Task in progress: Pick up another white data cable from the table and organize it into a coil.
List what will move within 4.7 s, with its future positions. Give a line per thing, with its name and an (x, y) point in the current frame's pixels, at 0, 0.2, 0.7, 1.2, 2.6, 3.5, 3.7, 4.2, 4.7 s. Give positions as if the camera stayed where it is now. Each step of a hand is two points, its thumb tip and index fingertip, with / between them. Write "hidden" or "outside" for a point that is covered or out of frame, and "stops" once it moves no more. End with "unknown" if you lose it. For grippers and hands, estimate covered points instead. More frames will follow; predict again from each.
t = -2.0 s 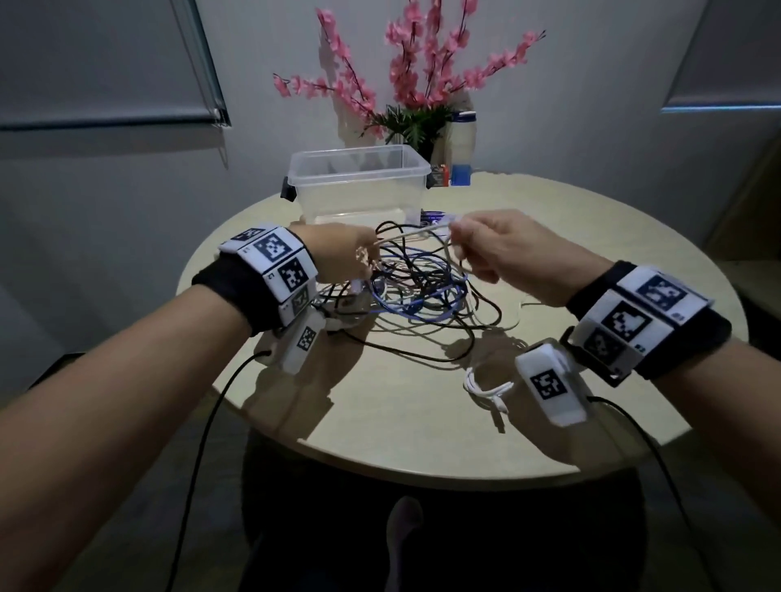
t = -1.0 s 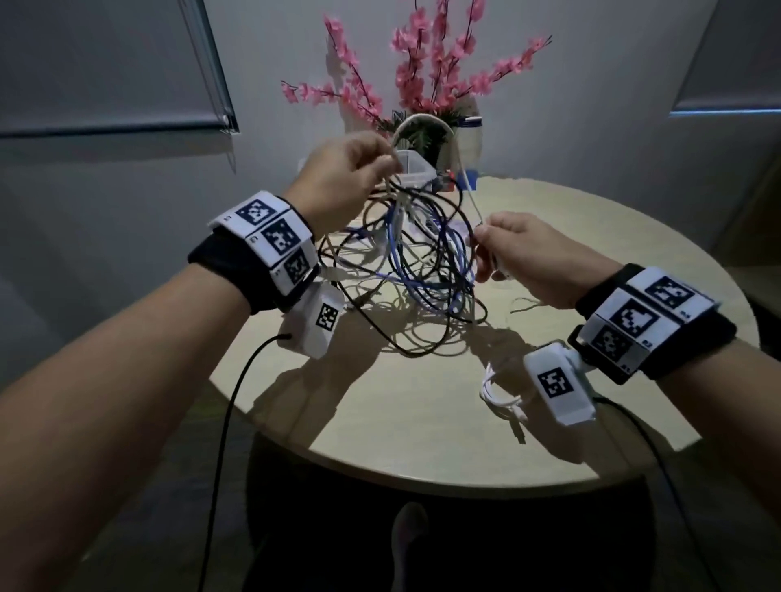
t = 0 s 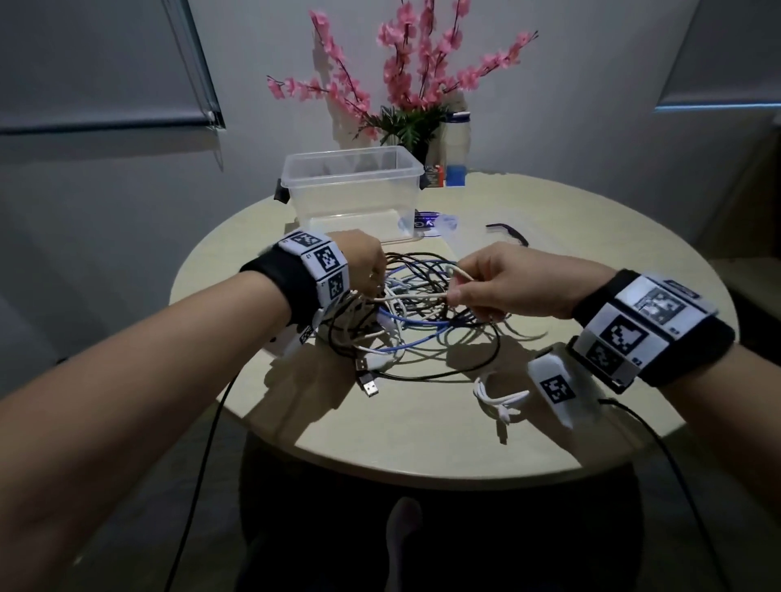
white USB data cable: (430, 295) (433, 306) (406, 290) (419, 265) (404, 214) (394, 249) (397, 235) (447, 186) (425, 245)
tangle of black, blue and white cables: (409, 312) (406, 293) (393, 286) (391, 296) (386, 276) (379, 301) (396, 294) (394, 265) (390, 282)
small coiled white cable: (499, 398) (499, 398) (492, 343) (503, 332) stops
left hand: (376, 287)/(379, 279) (361, 257)/(351, 258) (333, 234)/(316, 253) (338, 279)/(365, 272) (356, 207)/(357, 216) (377, 252)/(370, 248) (379, 283)/(349, 261) (336, 268)/(321, 278) (354, 263)/(334, 254)
right hand: (445, 296)/(457, 308) (462, 340)/(468, 334) (493, 323)/(486, 318) (445, 248)/(452, 273) (419, 267)/(419, 286) (401, 252)/(397, 265) (411, 231)/(407, 241) (473, 148)/(469, 151) (426, 245)/(424, 254)

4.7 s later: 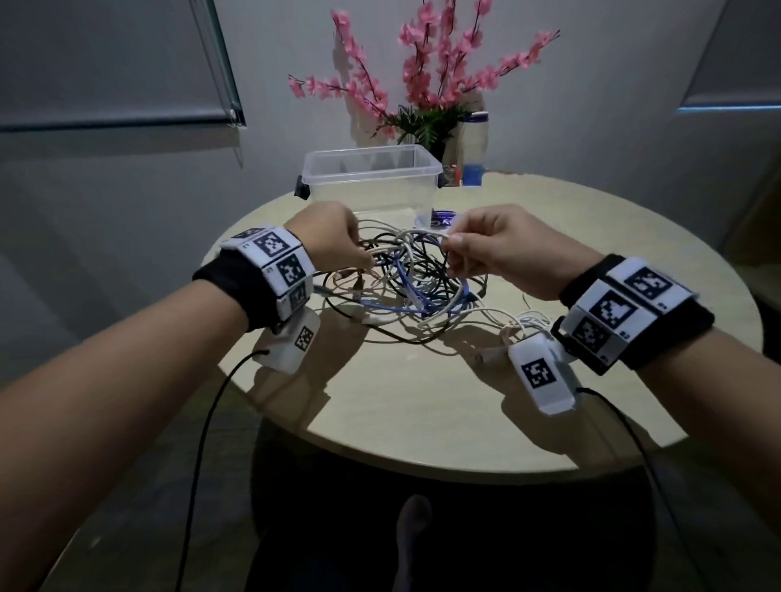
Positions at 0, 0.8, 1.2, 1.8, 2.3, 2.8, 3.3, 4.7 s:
white USB data cable: (445, 242) (446, 221) (468, 194) (454, 180) (401, 263) (396, 242) (409, 228) (423, 172)
tangle of black, blue and white cables: (409, 278) (421, 292) (403, 280) (395, 281) (401, 279) (398, 297) (407, 280) (390, 292)
left hand: (374, 259)/(354, 250) (380, 276)/(371, 277) (371, 295)/(331, 281) (364, 224)/(357, 248) (370, 246)/(370, 207) (397, 245)/(398, 167) (375, 256)/(371, 234) (370, 236)/(354, 239)
right hand: (447, 242)/(445, 251) (472, 206)/(465, 213) (497, 158)/(493, 165) (485, 238)/(472, 215) (420, 238)/(420, 261) (396, 238)/(396, 259) (417, 219)/(419, 218) (511, 133)/(511, 130)

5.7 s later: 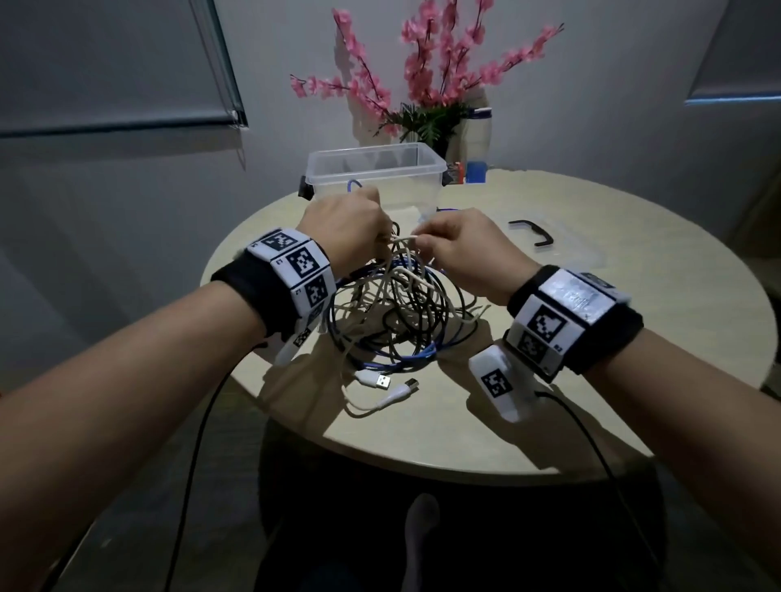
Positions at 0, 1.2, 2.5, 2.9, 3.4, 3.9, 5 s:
white USB data cable: (403, 250) (449, 175) (430, 232) (428, 219) (436, 206) (428, 215) (446, 230)
tangle of black, blue and white cables: (397, 305) (400, 290) (399, 271) (404, 276) (398, 264) (405, 294) (405, 294)
left hand: (392, 246)/(385, 235) (394, 247)/(390, 237) (376, 233)/(381, 227) (388, 211)/(391, 217) (395, 159)/(396, 177) (393, 149)/(411, 154) (449, 235)/(454, 229)
right hand: (415, 238)/(406, 248) (460, 173)/(454, 176) (453, 230)/(437, 225) (444, 228)/(430, 224) (419, 242)/(409, 262) (451, 209)/(444, 212) (465, 194)/(462, 204)

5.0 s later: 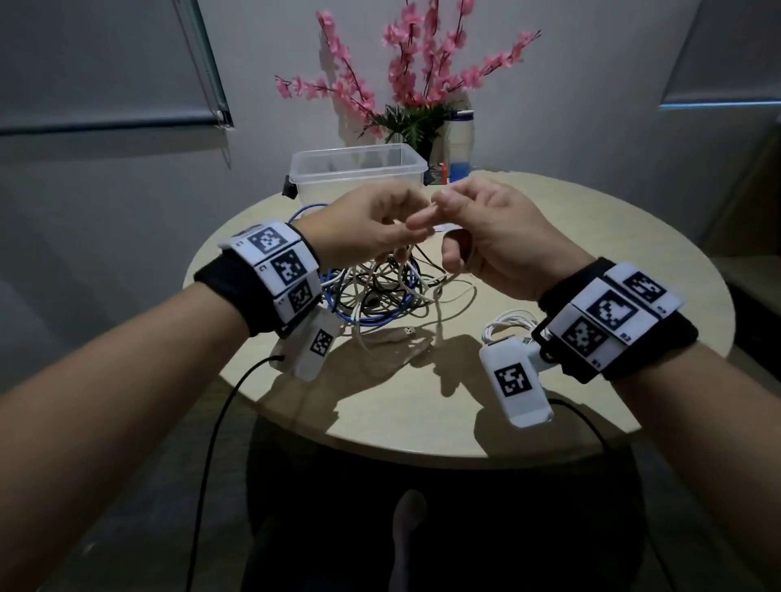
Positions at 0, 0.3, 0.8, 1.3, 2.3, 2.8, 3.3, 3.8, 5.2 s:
white USB data cable: (421, 226) (425, 170) (451, 206) (433, 219) (457, 245) (458, 211) (483, 254) (437, 227) (440, 243)
left hand: (425, 231)/(429, 225) (390, 180)/(399, 187) (386, 256)/(392, 263) (422, 210)/(413, 223) (422, 284)/(421, 290) (404, 220)/(422, 209) (433, 314)/(429, 322) (408, 186)/(413, 195) (444, 234)/(450, 246)
right hand: (438, 191)/(435, 200) (449, 203)/(449, 212) (489, 177)/(474, 189) (453, 223)/(441, 240) (479, 208)/(460, 212) (481, 171)/(477, 209) (494, 176)/(473, 194) (452, 195)/(449, 235) (443, 208)/(443, 248)

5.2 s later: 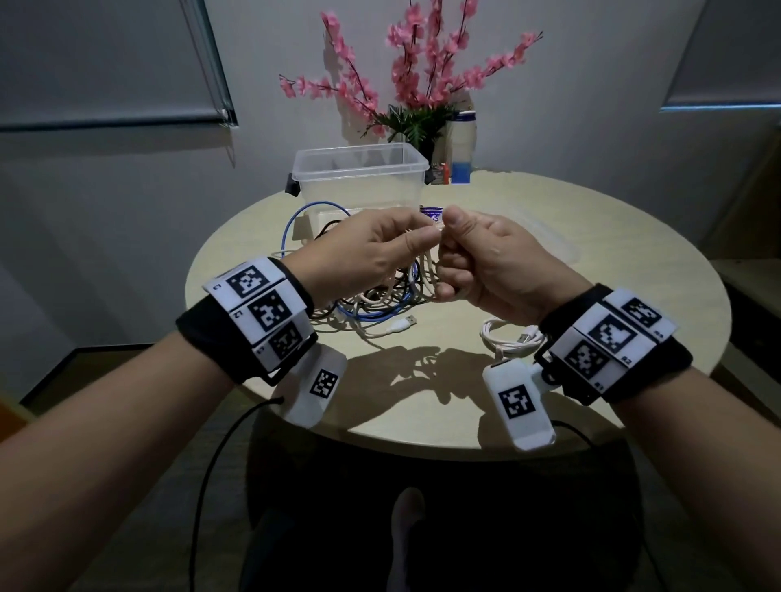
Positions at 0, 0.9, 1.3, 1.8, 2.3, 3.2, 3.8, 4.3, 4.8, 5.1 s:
white USB data cable: (438, 238) (441, 257) (446, 247) (435, 246) (435, 243) (446, 237) (447, 220) (440, 229) (436, 244) (431, 235)
left hand: (441, 229)/(448, 241) (418, 222)/(410, 263) (394, 245)/(399, 252) (406, 226)/(424, 238) (446, 266)/(446, 267) (393, 238)/(378, 232) (431, 245)/(444, 248) (425, 284)/(450, 280) (426, 202)/(436, 235) (419, 192)/(430, 219)
right hand: (441, 204)/(441, 242) (449, 237)/(433, 234) (460, 228)/(446, 230) (444, 236)/(430, 229) (454, 225)/(441, 229) (463, 219)/(450, 228) (467, 207)/(452, 210) (448, 227)/(436, 228) (447, 241)/(455, 221) (435, 245)/(437, 240)

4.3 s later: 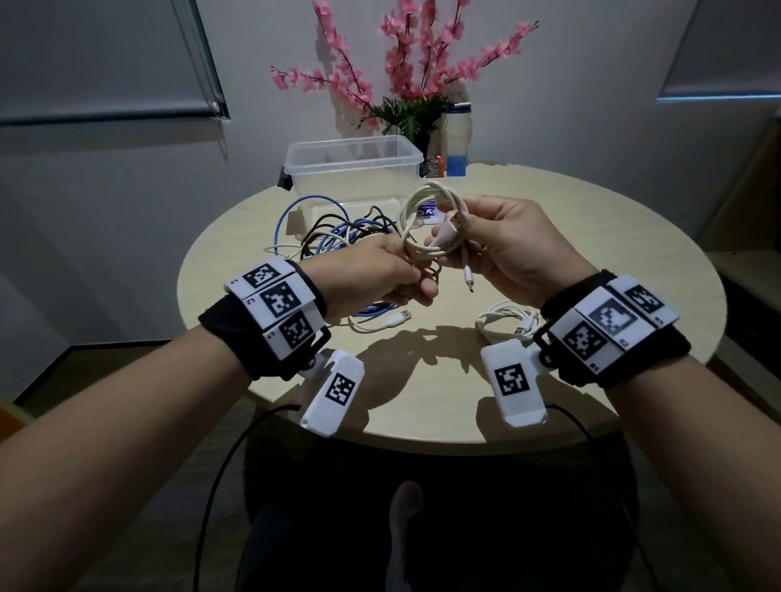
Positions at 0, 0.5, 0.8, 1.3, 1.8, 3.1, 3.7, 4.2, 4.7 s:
white USB data cable: (433, 222) (429, 237) (425, 228) (415, 225) (438, 247) (437, 259) (421, 258) (414, 272) (409, 284)
left hand: (419, 278)/(444, 274) (419, 195)/(430, 228) (412, 184)/(424, 212) (401, 196)/(407, 226) (430, 209)/(440, 233) (423, 253)/(417, 262) (418, 251)/(403, 238) (412, 246)/(411, 250) (406, 229)/(407, 226)
right hand: (442, 220)/(430, 221) (440, 234)/(448, 213) (429, 238)/(431, 232) (445, 206)/(448, 207) (443, 231)/(450, 216) (443, 237)/(443, 247) (429, 235)/(427, 238) (426, 251)/(420, 250) (418, 261)/(414, 262)

